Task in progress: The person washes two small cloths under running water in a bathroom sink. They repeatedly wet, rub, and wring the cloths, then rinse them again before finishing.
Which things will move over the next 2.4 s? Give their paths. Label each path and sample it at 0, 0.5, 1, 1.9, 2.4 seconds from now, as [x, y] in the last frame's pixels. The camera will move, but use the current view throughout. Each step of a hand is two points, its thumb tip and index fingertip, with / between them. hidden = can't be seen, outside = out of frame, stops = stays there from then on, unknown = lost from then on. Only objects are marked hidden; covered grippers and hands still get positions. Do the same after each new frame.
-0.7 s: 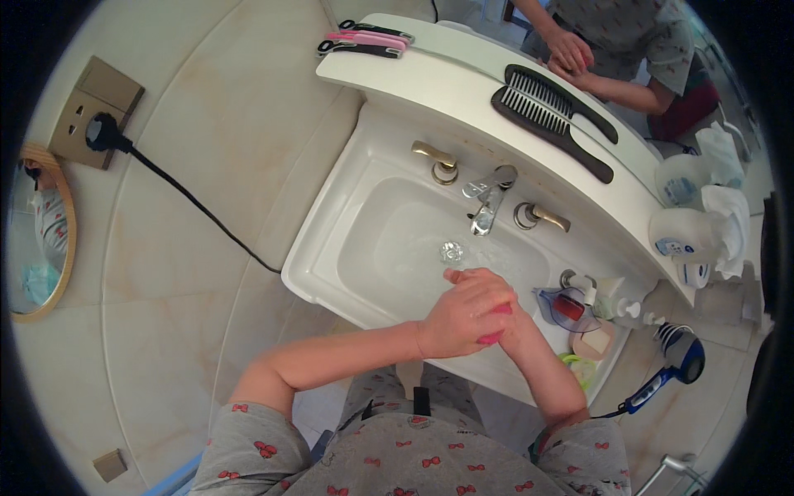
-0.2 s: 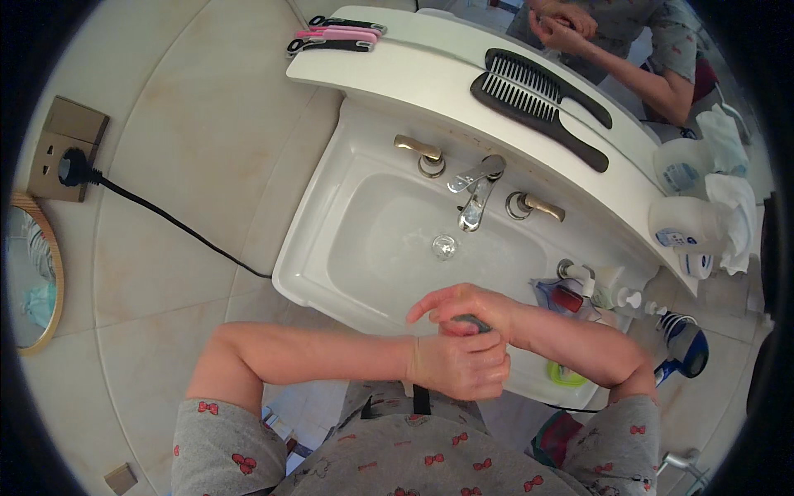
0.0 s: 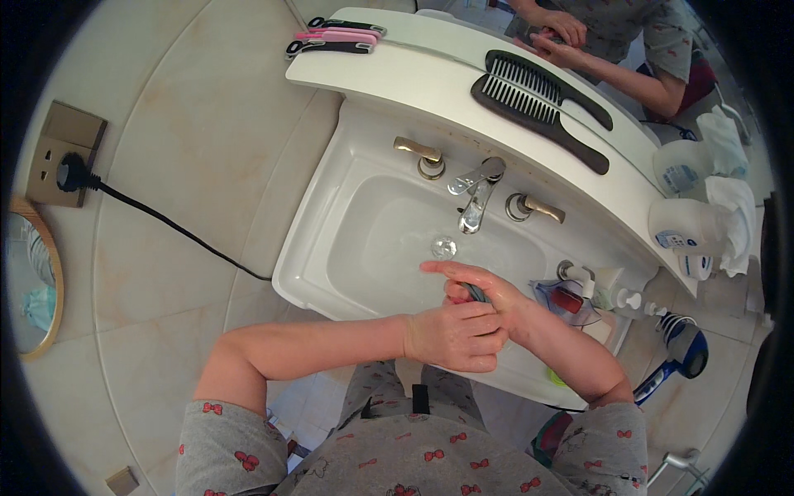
bunched pink and grey-green cloths: [476, 298] [459, 324] [453, 326] [402, 298] [363, 299]
left hand: [482, 356]/[480, 350] [477, 365]/[478, 356] [462, 346]/[465, 341] [439, 321]/[438, 319] [355, 271]/[347, 267]
right hand: [447, 268]/[426, 269] [428, 312]/[409, 297] [424, 310]/[410, 298] [449, 267]/[447, 253] [451, 253]/[446, 239]

